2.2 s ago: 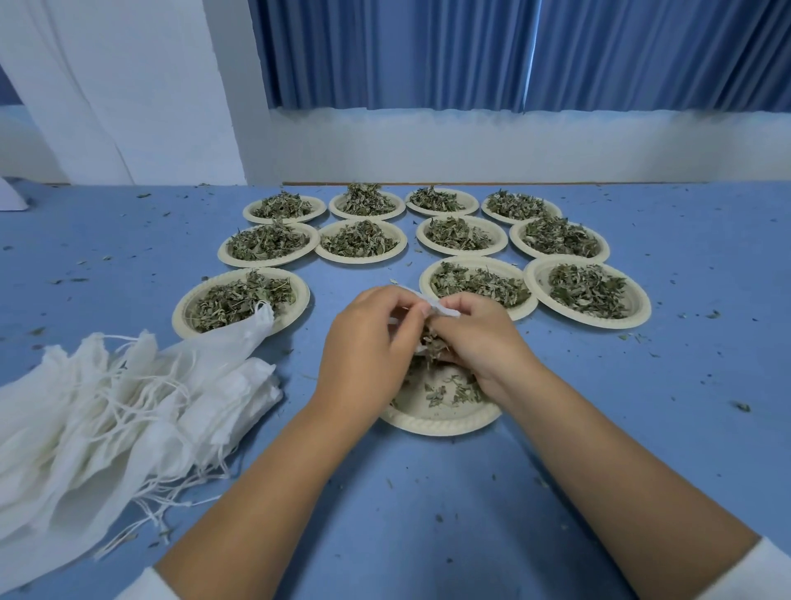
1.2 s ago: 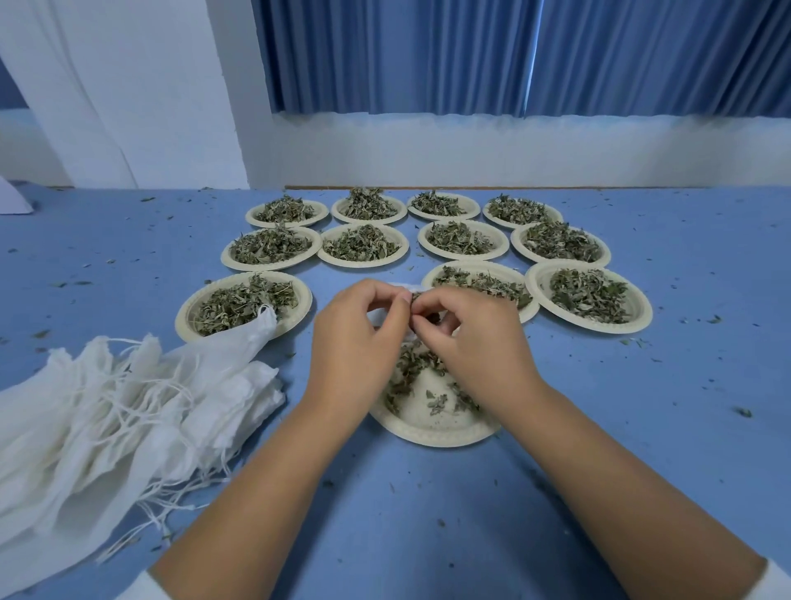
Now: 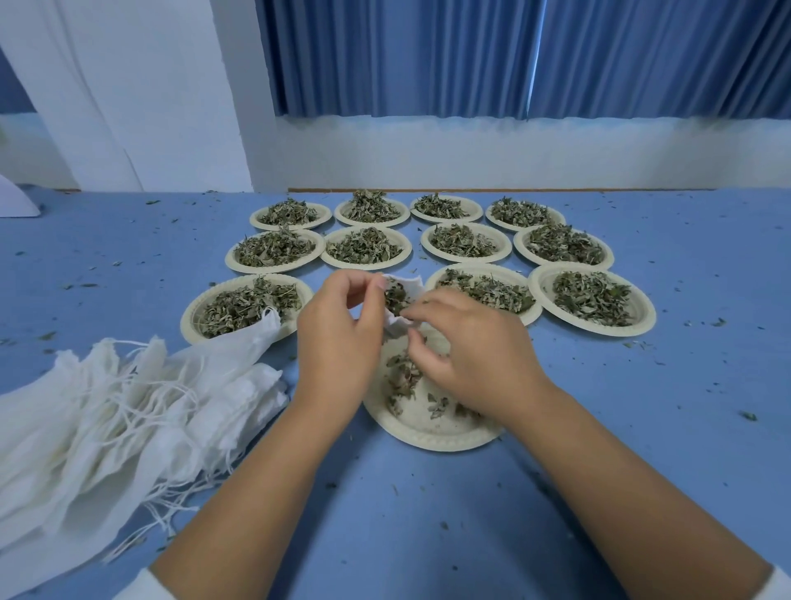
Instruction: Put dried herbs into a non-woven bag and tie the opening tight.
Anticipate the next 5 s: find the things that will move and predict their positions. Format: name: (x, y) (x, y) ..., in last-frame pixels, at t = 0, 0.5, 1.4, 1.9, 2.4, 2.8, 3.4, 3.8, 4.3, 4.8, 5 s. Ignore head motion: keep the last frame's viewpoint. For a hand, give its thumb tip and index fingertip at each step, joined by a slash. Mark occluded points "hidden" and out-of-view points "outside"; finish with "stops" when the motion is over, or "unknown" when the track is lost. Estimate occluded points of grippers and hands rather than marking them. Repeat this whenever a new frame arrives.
white non-woven drawstring bag: (398, 303) (401, 305) (406, 311) (414, 317) (414, 315) (413, 315) (406, 303) (408, 305) (412, 317) stops
bunch of dried herbs: (418, 384) (418, 384) (420, 391) (414, 385) (412, 392) (450, 317) (434, 327) (432, 336) (410, 319) stops
left hand: (377, 276)/(383, 286) (379, 278)/(385, 288) (382, 287)/(387, 293) (397, 296)/(398, 300) (394, 295)/(396, 301) (400, 298)/(403, 302) (415, 313)/(423, 313) (426, 318)/(435, 317) (392, 301)/(401, 305) stops
right hand: (410, 329)/(399, 316) (429, 307)/(411, 301) (405, 390)/(395, 393) (389, 414)/(382, 373) (396, 405)/(380, 397) (430, 319)/(420, 309) (424, 317)/(427, 304) (426, 321)/(435, 312) (435, 400)/(414, 347) (391, 393)/(387, 372) (396, 382)/(389, 382)

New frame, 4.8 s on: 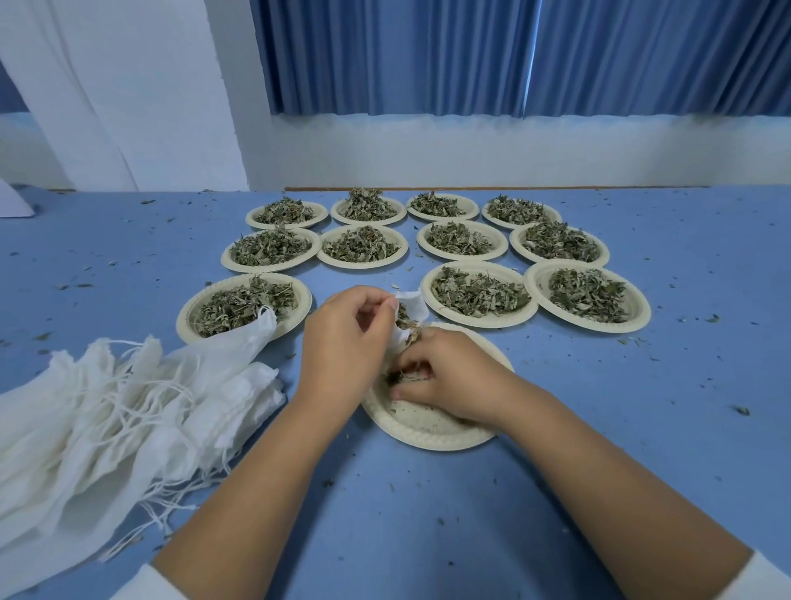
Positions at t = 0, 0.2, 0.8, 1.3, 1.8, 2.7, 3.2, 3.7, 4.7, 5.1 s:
left hand: (389, 299)/(395, 303) (388, 299)/(395, 304) (405, 308)/(413, 310) (402, 303)/(411, 306) (398, 301)/(407, 303) (390, 297)/(397, 301) (383, 292)/(391, 296) (382, 293)/(391, 296) (398, 303)/(406, 309) (388, 296)/(398, 300)
right hand: (387, 391)/(384, 370) (393, 380)/(386, 380) (408, 321)/(408, 322) (417, 320)/(407, 315) (413, 332)/(393, 336) (420, 324)/(424, 318) (426, 304)/(427, 310) (430, 342)/(424, 339) (413, 321)/(413, 309) (441, 309)/(421, 284)

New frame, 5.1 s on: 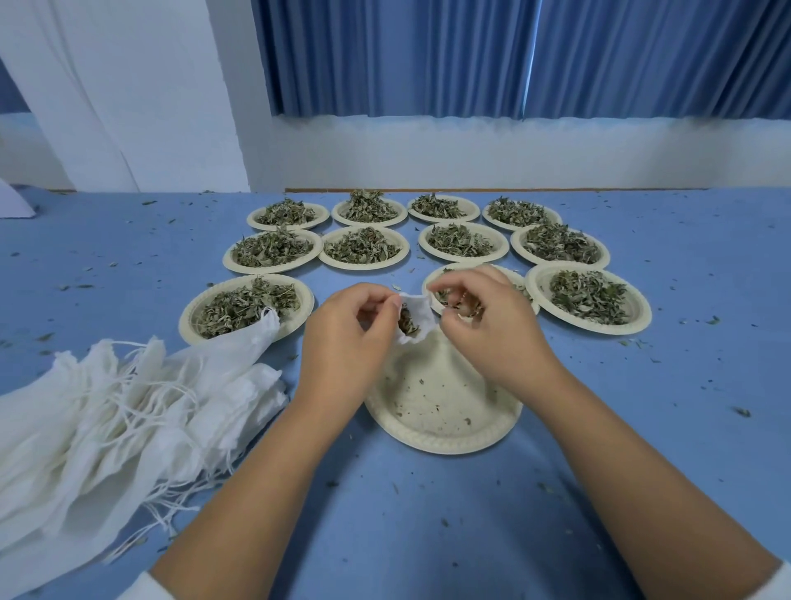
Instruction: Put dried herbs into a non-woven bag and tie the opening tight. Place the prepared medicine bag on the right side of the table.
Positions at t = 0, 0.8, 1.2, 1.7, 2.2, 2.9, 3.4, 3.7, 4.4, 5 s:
white non-woven drawstring bag: (413, 318) (410, 293) (453, 300) (606, 241) (695, 257) (711, 261) (694, 270) stops
beige paper plate: (442, 395) (442, 395) (442, 395) (442, 395) (442, 395) (442, 395) (442, 395) (443, 387) (371, 359) (357, 394)
bunch of dried herbs: (407, 322) hidden hidden hidden (703, 257) (692, 271) (684, 280) stops
left hand: (391, 298)/(401, 301) (427, 286)/(422, 261) (475, 271)/(464, 268) (620, 238)/(625, 217) (698, 273)/(710, 244) (681, 277)/(713, 269) (434, 297)/(446, 282) (369, 344)/(353, 317) (305, 325)/(305, 310) (307, 329)/(323, 323)
right hand: (443, 311)/(423, 286) (436, 285)/(427, 281) (499, 255)/(491, 278) (654, 235)/(633, 233) (728, 268)/(712, 261) (687, 277)/(674, 260) (469, 299)/(461, 284) (471, 339)/(477, 332) (411, 311)/(408, 306) (325, 279)/(313, 278)

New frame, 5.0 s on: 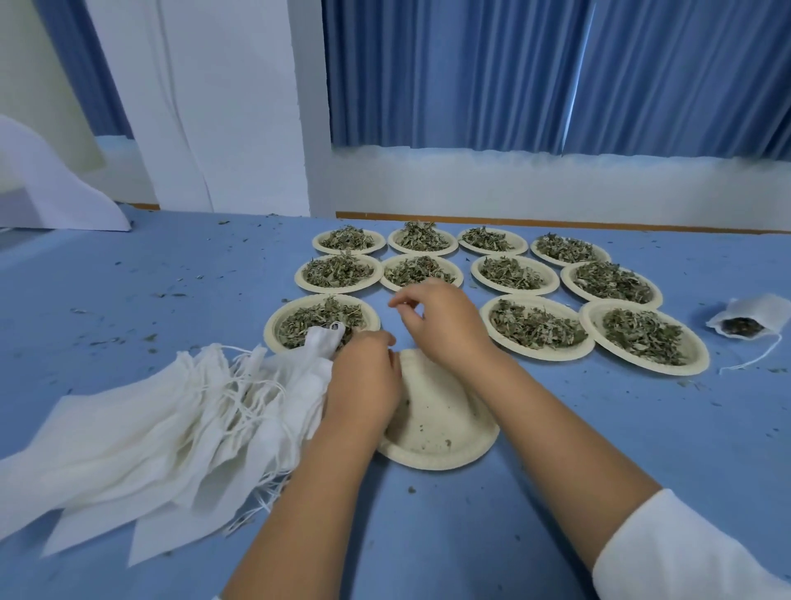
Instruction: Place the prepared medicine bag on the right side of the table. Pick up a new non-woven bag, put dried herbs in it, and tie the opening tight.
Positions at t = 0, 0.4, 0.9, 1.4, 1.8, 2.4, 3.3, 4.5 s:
white non-woven drawstring bag: (311, 362) (299, 359) (392, 302) (481, 379) (490, 398) (462, 347) (507, 331) (508, 340)
beige paper plate: (431, 409) (423, 410) (412, 405) stops
beige paper plate: (536, 328) (536, 328) (536, 328) (536, 328) (536, 328) (532, 335) (549, 410) (552, 413)
left hand: (382, 347)/(394, 343) (375, 358)/(376, 347) (360, 365)/(377, 349) (423, 326)/(424, 311) (484, 344)/(485, 344) (425, 300)/(428, 306) (475, 308)/(485, 306) (492, 334)/(490, 333)
right hand: (402, 303)/(389, 302) (324, 341)/(320, 334) (459, 293)/(448, 295) (534, 351)/(510, 332) (526, 351)/(502, 338) (536, 365)/(530, 355) (540, 456)/(558, 451) (497, 326)/(530, 354)

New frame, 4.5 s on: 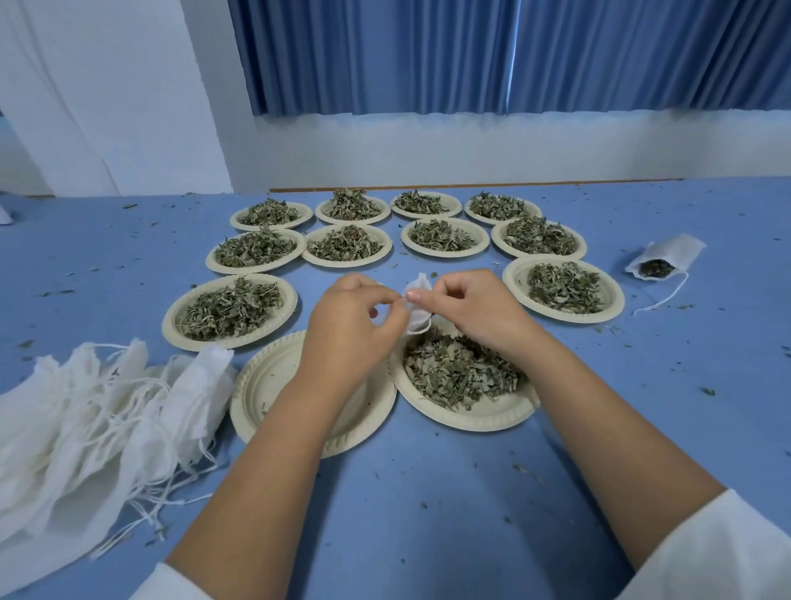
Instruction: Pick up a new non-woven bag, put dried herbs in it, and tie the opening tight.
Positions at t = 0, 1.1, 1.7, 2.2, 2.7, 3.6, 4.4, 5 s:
white non-woven drawstring bag: (417, 304) (407, 310) (410, 301) (415, 302) (421, 325) (412, 286) (416, 303) (422, 312)
bunch of dried herbs: hidden (437, 359) (456, 314) (466, 291) (442, 300) (436, 313) stops
left hand: (403, 300)/(402, 299) (389, 292)/(394, 287) (395, 288)/(395, 287) (403, 289)/(402, 288) (407, 302)/(421, 318) (419, 295)/(435, 299) (421, 293)/(429, 292) (421, 287)/(437, 288)
right hand: (405, 291)/(440, 316) (436, 367)/(414, 346) (443, 326)/(442, 298) (452, 293)/(458, 261) (435, 305)/(434, 286) (425, 294)/(416, 302) (449, 306)/(425, 293) (428, 304)/(423, 303)

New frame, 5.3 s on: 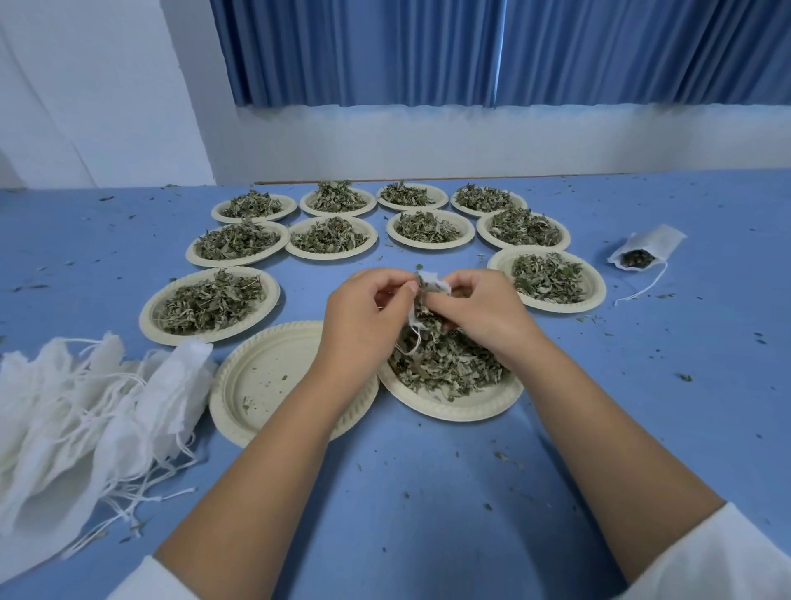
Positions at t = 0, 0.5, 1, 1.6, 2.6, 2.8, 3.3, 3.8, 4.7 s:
white non-woven drawstring bag: (423, 291) (401, 292) (413, 301) (406, 302) (404, 309) (403, 306) (382, 282) (389, 303) (397, 310)
bunch of dried herbs: (421, 307) (407, 298) (420, 295) (407, 303) hidden hidden (382, 286) (386, 305) (392, 315)
left hand: (410, 283)/(421, 280) (380, 271)/(389, 269) (398, 278)/(408, 277) (389, 277)/(399, 277) (396, 287)/(407, 291) (389, 282)/(401, 284) (353, 263)/(363, 265) (370, 276)/(375, 280) (381, 289)/(388, 297)
right hand: (415, 296)/(423, 295) (425, 285)/(424, 281) (409, 293)/(409, 293) (416, 296)/(412, 288) (409, 311)/(406, 303) (409, 306)/(387, 306) (398, 328)/(365, 334) (399, 337)/(403, 320) (419, 316)/(422, 297)

